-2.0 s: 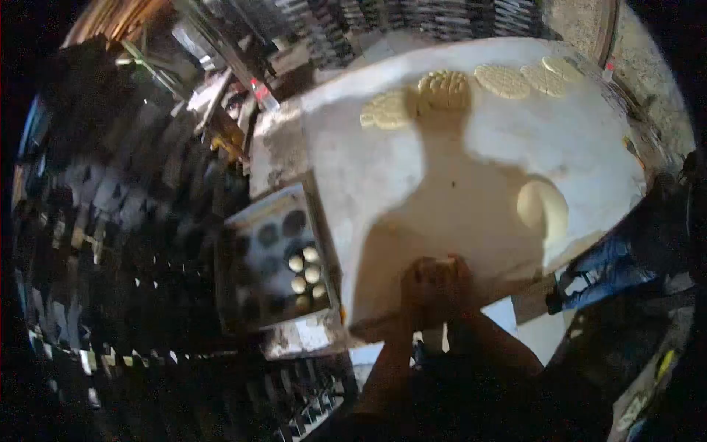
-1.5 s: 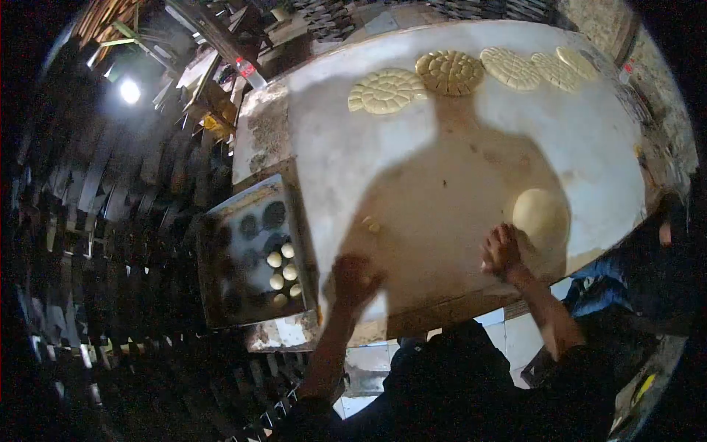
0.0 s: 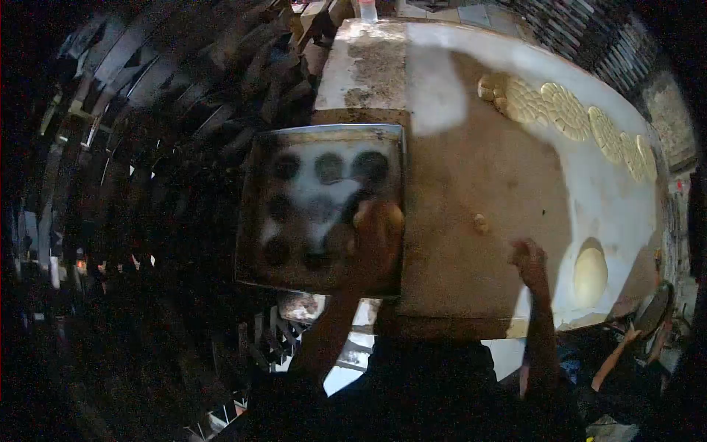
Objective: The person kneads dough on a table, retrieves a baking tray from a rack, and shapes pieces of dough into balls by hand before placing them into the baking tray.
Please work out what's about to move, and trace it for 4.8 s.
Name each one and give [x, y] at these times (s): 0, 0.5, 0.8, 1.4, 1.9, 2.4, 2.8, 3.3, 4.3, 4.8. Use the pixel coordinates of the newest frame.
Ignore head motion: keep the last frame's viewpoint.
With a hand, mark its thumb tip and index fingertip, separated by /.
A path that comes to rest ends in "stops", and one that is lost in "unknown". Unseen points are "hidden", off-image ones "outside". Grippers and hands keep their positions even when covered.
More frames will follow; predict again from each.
small dough ball: [362, 215] [362, 199] [362, 191] stops
small dough ball: [394, 217] [383, 188] stops
small dough ball: hidden hidden hidden [464, 101] [471, 260] [436, 295] [485, 276] [487, 282] [373, 158] [387, 168]
small dough ball: hidden hidden hidden hidden hidden [552, 301] [529, 280] [528, 282] [379, 144] [381, 149]
left hand: [399, 224]/[396, 211] [375, 185]/[361, 163] [489, 143]/[480, 134] [459, 89]/[439, 86] [473, 253]/[475, 249] [451, 301]/[448, 293] [499, 284]/[490, 279] [500, 281]/[494, 275] [383, 145]/[379, 134] [463, 162]/[459, 140]
right hand: [512, 250]/[512, 239] [443, 221]/[444, 211] [518, 268]/[523, 274] [542, 289]/[541, 290] [524, 284]/[519, 285] [552, 297]/[550, 292] [519, 279]/[525, 271] [520, 276]/[524, 272] [433, 193]/[437, 174] [504, 212]/[510, 211]

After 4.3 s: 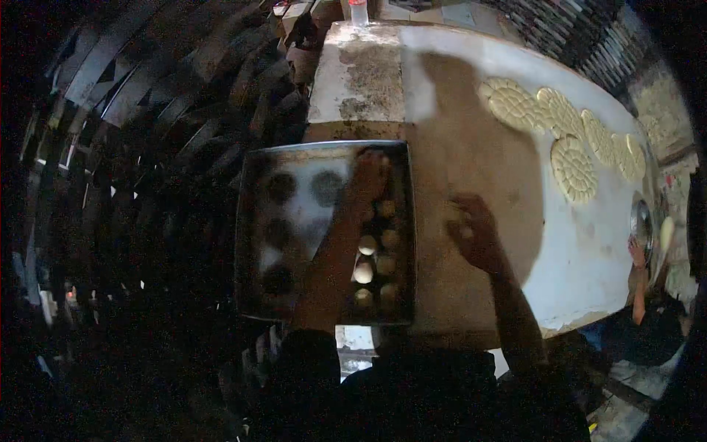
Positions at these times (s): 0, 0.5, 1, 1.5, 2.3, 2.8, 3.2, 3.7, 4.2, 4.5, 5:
small dough ball: [376, 177] [391, 187] stops
small dough ball: hidden hidden [485, 103] [461, 163] [454, 297] [492, 279] [472, 275] [469, 269] [377, 190] [356, 185] [367, 190]
small dough ball: hidden hidden hidden hidden [528, 296] [537, 276] [544, 263] [549, 251] [511, 256] [365, 164] [364, 165]
left hand: [386, 162]/[380, 150] [476, 184]/[471, 161] [495, 105]/[486, 100] [460, 150]/[456, 148] [466, 310]/[460, 298] [520, 279]/[513, 266] [483, 261]/[487, 261] [486, 266]/[485, 259] [394, 202]/[366, 178] [369, 184]/[330, 166] [508, 162]/[503, 155]
right hand: [449, 220]/[453, 200] [512, 229]/[516, 227] [560, 275]/[561, 278] [566, 268]/[564, 270] [550, 302]/[549, 293] [546, 273]/[548, 269] [556, 254]/[557, 251] [555, 239]/[555, 241] [502, 257]/[504, 249] [357, 173]/[359, 159] [550, 267]/[552, 269]

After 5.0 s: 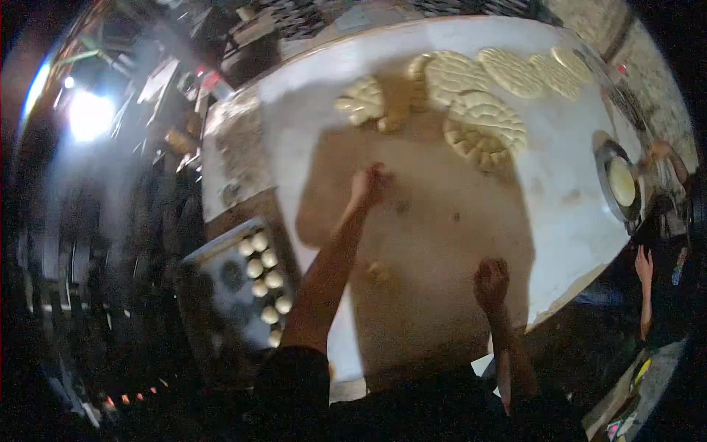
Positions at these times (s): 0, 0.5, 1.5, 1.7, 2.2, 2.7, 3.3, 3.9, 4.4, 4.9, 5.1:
small dough ball: hidden [396, 121] [357, 350] [365, 338] [372, 335] [365, 322] [262, 366] hidden hidden hidden [265, 361]
small dough ball: hidden hidden [492, 302] [512, 300] [505, 270] [497, 245] [265, 357] hidden hidden hidden [259, 343]
small dough ball: hidden hidden hidden hidden hidden hidden hidden hidden [340, 113] [349, 131] [333, 193]
left hand: [386, 171]/[381, 165] [403, 111]/[396, 114] [389, 360]/[377, 350] [391, 337]/[380, 327] [391, 324]/[385, 318] [385, 309]/[379, 306] [276, 366]/[266, 359] [261, 337]/[241, 324] [346, 111]/[338, 109] [356, 137]/[344, 134] [343, 196]/[330, 198]
right hand: [478, 268]/[484, 268] [508, 260]/[509, 265] [499, 305]/[500, 299] [500, 300]/[511, 291] [497, 270]/[497, 262] [486, 235]/[492, 232] [400, 310]/[403, 290] [357, 309]/[361, 302] [503, 257]/[506, 260] [496, 244]/[500, 245] [501, 253]/[504, 252]

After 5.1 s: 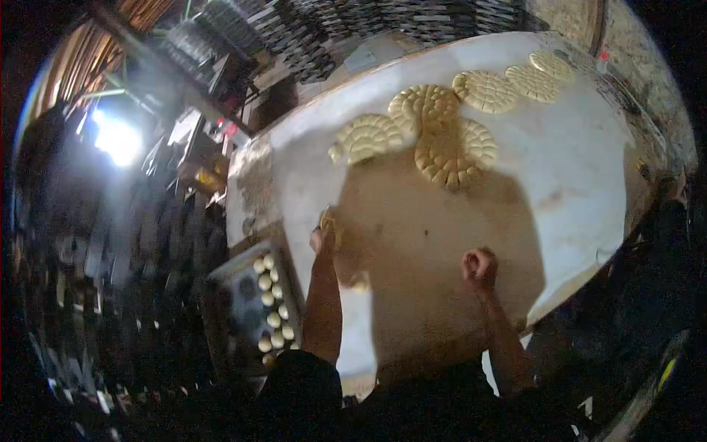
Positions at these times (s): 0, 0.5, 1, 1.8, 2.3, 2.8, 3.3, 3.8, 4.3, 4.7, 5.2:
small dough ball: [327, 221] [343, 341] [352, 340] [391, 345] [378, 345] [259, 322] stops
small dough ball: hidden [407, 322] [491, 307] [465, 298] [465, 288] [251, 307] stops
small dough ball: hidden hidden hidden hidden hidden hidden hidden [363, 155] [338, 302] [339, 346] [379, 312]
small dough ball: hidden hidden hidden hidden hidden hidden hidden hidden hidden [430, 313] [457, 286]
left hand: [335, 223]/[327, 226] [347, 340]/[345, 329] [367, 336]/[358, 327] [404, 337]/[402, 330] [388, 343]/[382, 333] [265, 323]/[250, 313] [331, 240]/[329, 228] [367, 148]/[363, 148] [340, 304]/[343, 300] [351, 351]/[348, 344] [395, 312]/[390, 308]
right hand: [462, 260]/[469, 259] [387, 336]/[392, 327] [476, 307]/[486, 303] [453, 293]/[457, 291] [441, 288]/[448, 284] [236, 320]/[233, 308] [394, 272]/[400, 272] [469, 259]/[475, 262] [428, 289]/[433, 288] [418, 321]/[426, 308] [442, 286]/[450, 278]

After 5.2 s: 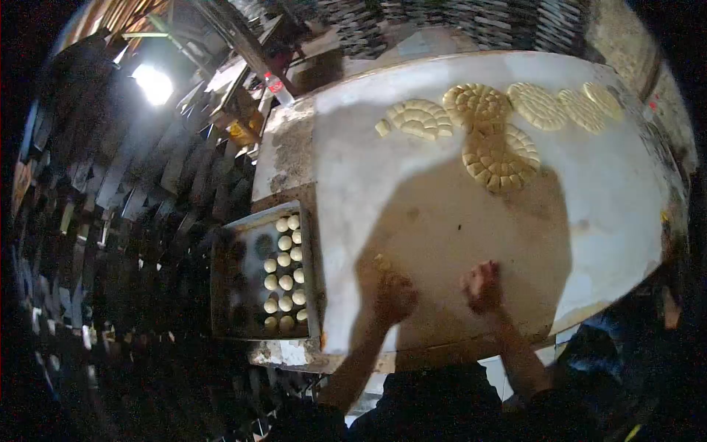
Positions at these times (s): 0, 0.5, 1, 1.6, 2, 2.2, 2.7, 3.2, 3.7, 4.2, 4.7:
small dough ball: [398, 296] [398, 291] [385, 292] [274, 244] [269, 247] stops
small dough ball: [476, 287] [462, 283] [478, 264] [296, 239] [270, 230] stops
small dough ball: hidden hidden hidden hidden hidden hidden [414, 123] [358, 219] [344, 330] [352, 315] [354, 314]
small dough ball: hidden hidden hidden hidden hidden hidden hidden hidden [422, 310] [505, 312] [494, 285]
left hand: [414, 299]/[409, 294] [412, 287]/[411, 281] [397, 286]/[395, 279] [272, 240]/[267, 236] [278, 231]/[265, 220] [384, 207]/[378, 196] [424, 114]/[415, 115] [359, 204]/[357, 204] [352, 331]/[343, 322] [371, 315]/[365, 305] [360, 302]/[368, 302]
right hand: [465, 283]/[474, 277] [453, 275]/[460, 265] [458, 249]/[468, 250] [264, 250]/[265, 237] [315, 230]/[324, 223] [430, 245]/[439, 247] [504, 261]/[508, 266] [501, 254]/[503, 261] [420, 322]/[420, 312] [491, 308]/[502, 299] [486, 279]/[489, 272]

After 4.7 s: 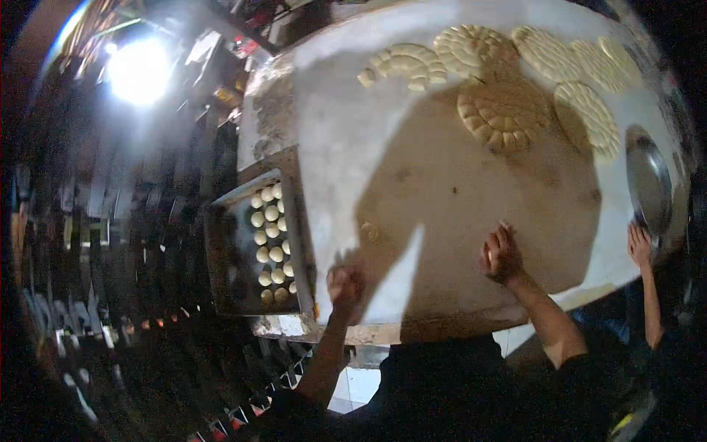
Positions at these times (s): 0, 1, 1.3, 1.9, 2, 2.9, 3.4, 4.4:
small dough ball: [346, 283] [306, 319] [252, 298] stops
small dough ball: [494, 254] [496, 251] [238, 294] [251, 283] stops
small dough ball: hidden hidden hidden hidden hidden [395, 202] [352, 289] [382, 268]
small dough ball: hidden hidden hidden hidden hidden hidden [428, 298] [470, 238]
left hand: [351, 271]/[360, 269] [319, 324]/[314, 310] [260, 292]/[253, 285] [309, 219]/[296, 194] [395, 157]/[392, 143] [387, 211]/[392, 201] [347, 295]/[349, 290] [398, 266]/[395, 258]
right hand: [484, 251]/[487, 242] [478, 254]/[481, 242] [227, 304]/[219, 293] [412, 238]/[419, 236] [472, 251]/[480, 251] [488, 248]/[490, 257] [439, 297]/[442, 290] [462, 234]/[467, 226]

